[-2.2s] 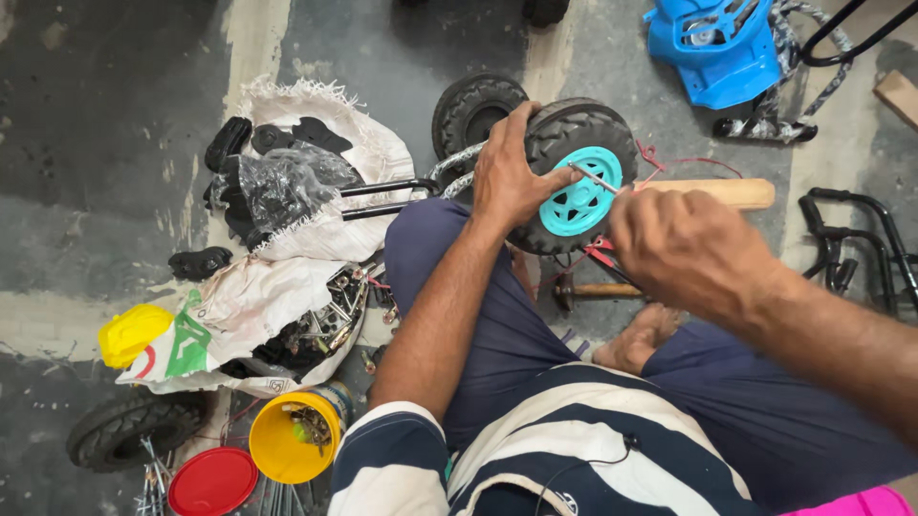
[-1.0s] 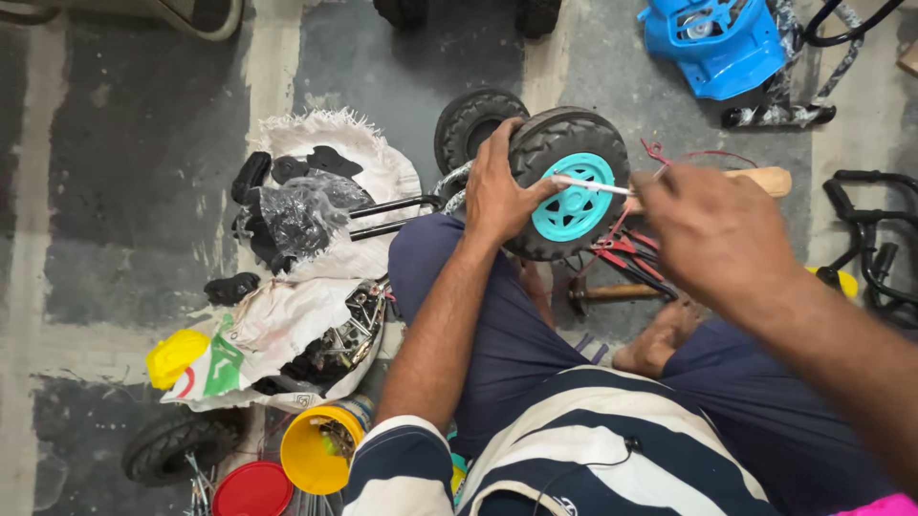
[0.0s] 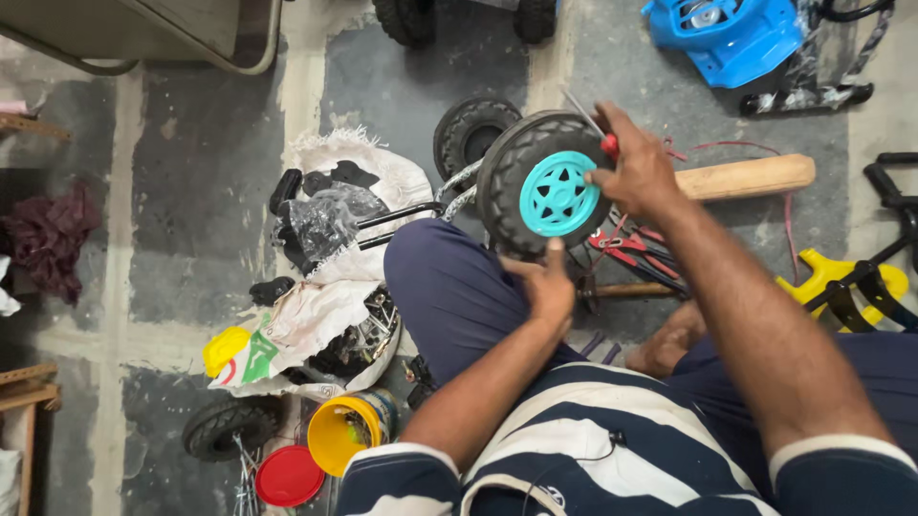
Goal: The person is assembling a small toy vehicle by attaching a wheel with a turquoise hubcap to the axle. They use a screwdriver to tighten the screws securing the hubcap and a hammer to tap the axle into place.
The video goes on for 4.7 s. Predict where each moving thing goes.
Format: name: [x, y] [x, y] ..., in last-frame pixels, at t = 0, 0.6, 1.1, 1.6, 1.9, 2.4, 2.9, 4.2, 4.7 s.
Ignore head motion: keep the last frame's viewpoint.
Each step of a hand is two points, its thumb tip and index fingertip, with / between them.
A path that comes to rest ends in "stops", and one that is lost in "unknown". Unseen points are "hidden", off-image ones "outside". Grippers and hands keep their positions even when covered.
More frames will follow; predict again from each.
black toy wheel with turquoise hubcap: [552, 188] [553, 199] [561, 184] [562, 203] [566, 200] [545, 182] [562, 203] [541, 210] [541, 208]
red-handled screwdriver: [598, 130] [600, 143] [650, 261] [637, 295] [628, 316] stops
thin dark metal pick tool: hidden hidden hidden hidden hidden hidden [636, 200] [588, 199] [605, 213]
left hand: [557, 242]/[502, 250] [562, 181]/[546, 98] [567, 170]/[541, 102] [564, 192]/[545, 125] [567, 194]/[549, 129] [546, 170]/[523, 108] [571, 185]/[553, 121] [553, 192]/[535, 131] [548, 193]/[533, 131]
right hand: [587, 180]/[601, 105] [582, 183]/[612, 96] [645, 277]/[654, 268] [586, 290]/[590, 287] [571, 275]/[573, 266] [593, 254]/[591, 252] [661, 280]/[662, 212] [627, 261]/[602, 208] [629, 255]/[604, 205]

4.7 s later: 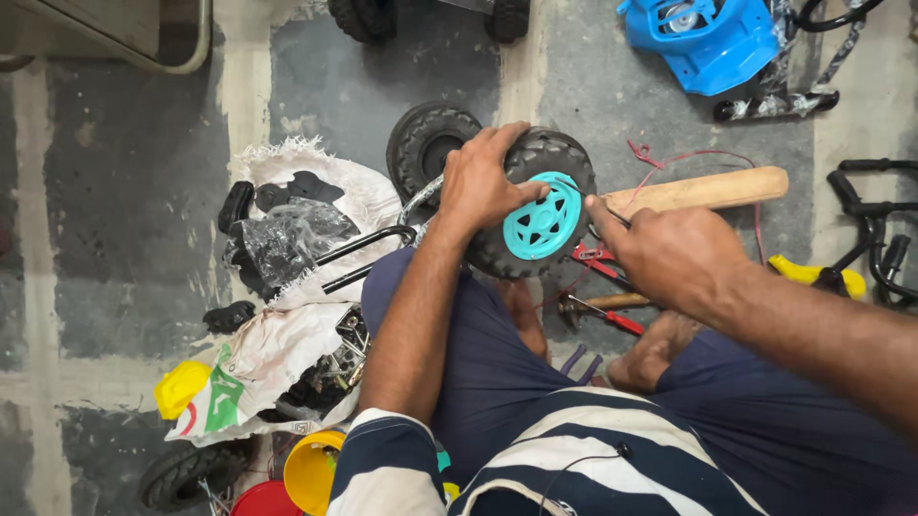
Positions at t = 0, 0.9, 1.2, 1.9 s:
black toy wheel with turquoise hubcap: [536, 208] [528, 204] [532, 205] [521, 242]
thin dark metal pick tool: [605, 211] [577, 192] [601, 189] [573, 292]
left hand: [543, 191]/[524, 124] [534, 183]/[514, 121] [537, 185]/[514, 122] [527, 223]/[512, 156]
right hand: [633, 254]/[603, 202] [613, 235]/[581, 189] [640, 248]/[606, 186] [585, 307]/[580, 283]

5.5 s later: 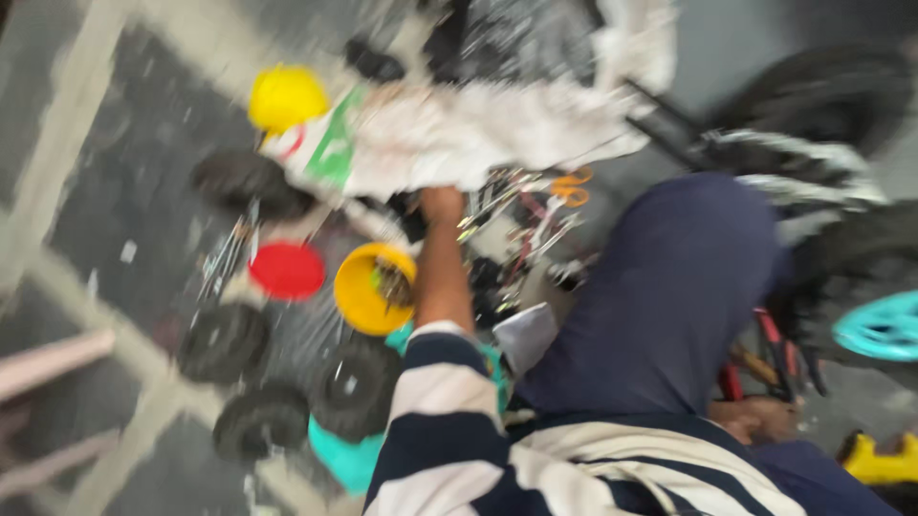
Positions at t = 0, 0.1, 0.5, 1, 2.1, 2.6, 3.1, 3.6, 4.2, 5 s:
black toy wheel with turquoise hubcap: hidden [889, 283] [810, 240] [802, 240] [905, 253] [868, 247] [842, 247] [850, 245] [843, 241] [854, 235]
left hand: [456, 177]/[452, 174] [444, 184]/[440, 185] [427, 209]/[420, 225] [477, 226]/[464, 219] outside [897, 239]/outside [853, 233]/outside [864, 234]/outside [861, 232]/outside [858, 213]/outside

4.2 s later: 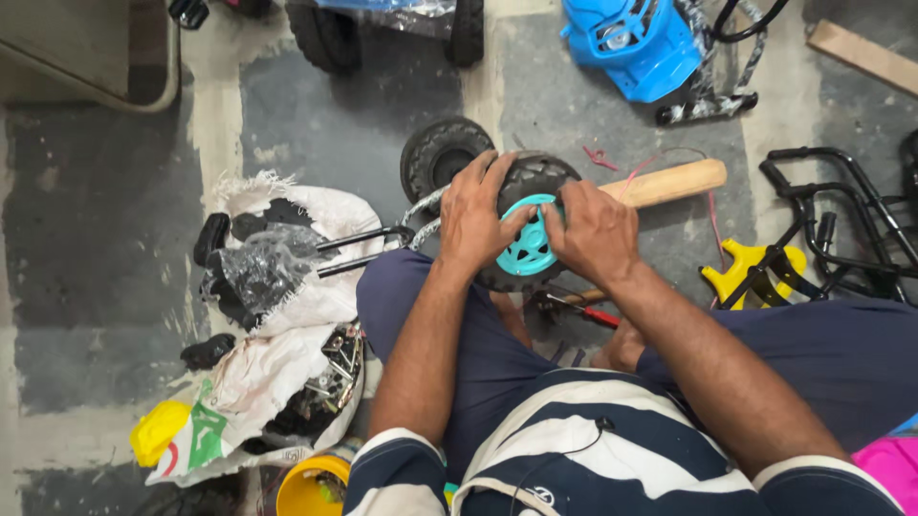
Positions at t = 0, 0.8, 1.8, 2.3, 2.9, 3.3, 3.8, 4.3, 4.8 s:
black toy wheel with turquoise hubcap: [525, 225] [527, 218] [525, 231] [532, 242] [537, 244] [545, 245] [546, 241] [542, 248] [536, 252]
red-handled screwdriver: [587, 311] [587, 311] [632, 264] [607, 249] [600, 257] [615, 258] [616, 252] [609, 259] [606, 258]
left hand: [531, 212]/[510, 152] [521, 203]/[492, 149] [546, 225]/[530, 153] [559, 234]/[549, 168] [557, 237]/[550, 163] [556, 240]/[554, 165] [558, 235]/[551, 161] [554, 240]/[547, 172] [551, 245]/[543, 175]
right hand: [549, 203]/[566, 211] [605, 245]/[617, 242] [638, 291]/[634, 258] [624, 275]/[619, 252] [633, 296]/[612, 258] [632, 275]/[630, 233] [648, 290]/[644, 259] [624, 279]/[631, 238] [640, 292]/[620, 266]

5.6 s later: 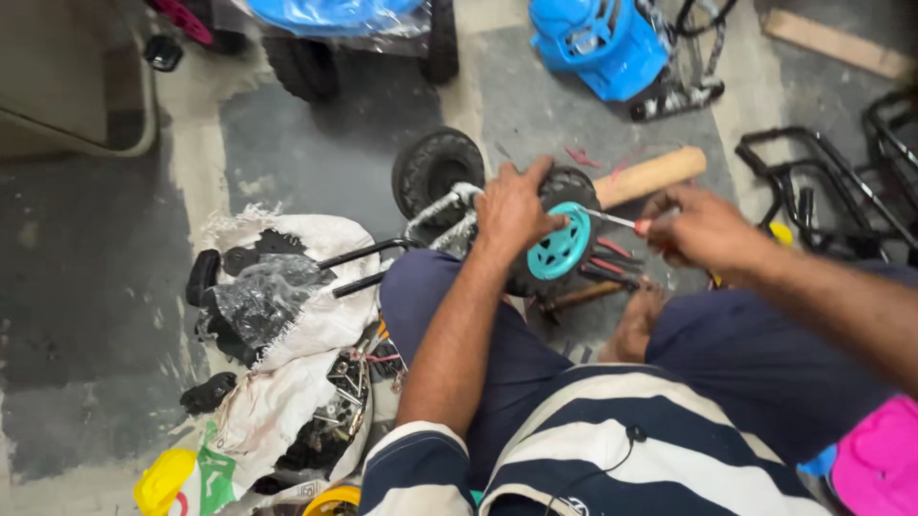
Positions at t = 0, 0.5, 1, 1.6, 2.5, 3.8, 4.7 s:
black toy wheel with turquoise hubcap: [554, 234] [554, 232] [554, 230] [554, 228] [553, 229] [537, 210] [546, 211]
red-handled screwdriver: [633, 225] [628, 221] [633, 225] [632, 221] [631, 226] [587, 283] [592, 278]
left hand: [565, 225]/[548, 159] [566, 224]/[550, 153] [566, 221]/[551, 152] [566, 220]/[548, 149] [564, 221]/[550, 151] [538, 246]/[463, 235] [543, 247]/[480, 233]
right hand: [635, 229]/[637, 224] [661, 258]/[659, 239] [638, 230]/[647, 229] [654, 258]/[641, 236] [637, 238]/[625, 205] [609, 313]/[596, 284] [596, 335]/[595, 281]

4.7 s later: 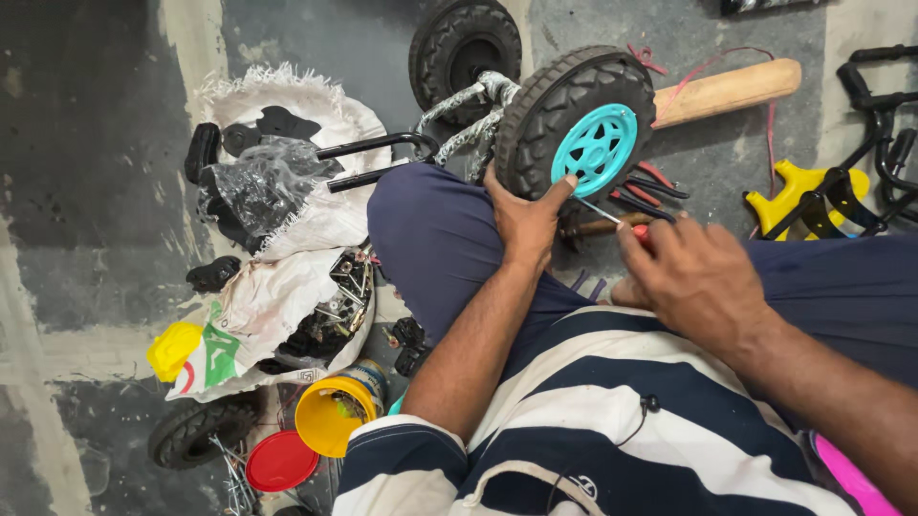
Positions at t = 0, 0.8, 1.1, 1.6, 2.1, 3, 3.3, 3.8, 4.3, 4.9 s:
black toy wheel with turquoise hubcap: [582, 135] [581, 134] [582, 134] [577, 132] [572, 134] [569, 126] [566, 126] [573, 118] [567, 151] [569, 150]
red-handled screwdriver: [625, 225] [629, 224] [624, 226] [628, 224] [618, 222] [617, 218] [617, 215] [616, 213] [663, 164] [654, 154]
left hand: [572, 180]/[500, 154] [570, 183]/[501, 153] [570, 181]/[500, 151] [564, 180]/[496, 154] [562, 181]/[494, 153] [557, 176]/[489, 147] [555, 174]/[484, 149] [567, 160]/[465, 133] [599, 141]/[578, 64] [602, 138]/[576, 69]
right hand: [618, 289]/[628, 229] [629, 285]/[640, 229] [626, 288]/[641, 236] [633, 236]/[643, 207] [626, 291]/[633, 230] [627, 259]/[625, 216] [619, 229]/[614, 209] [633, 256]/[626, 219] [671, 192]/[669, 168] [666, 193]/[651, 156]

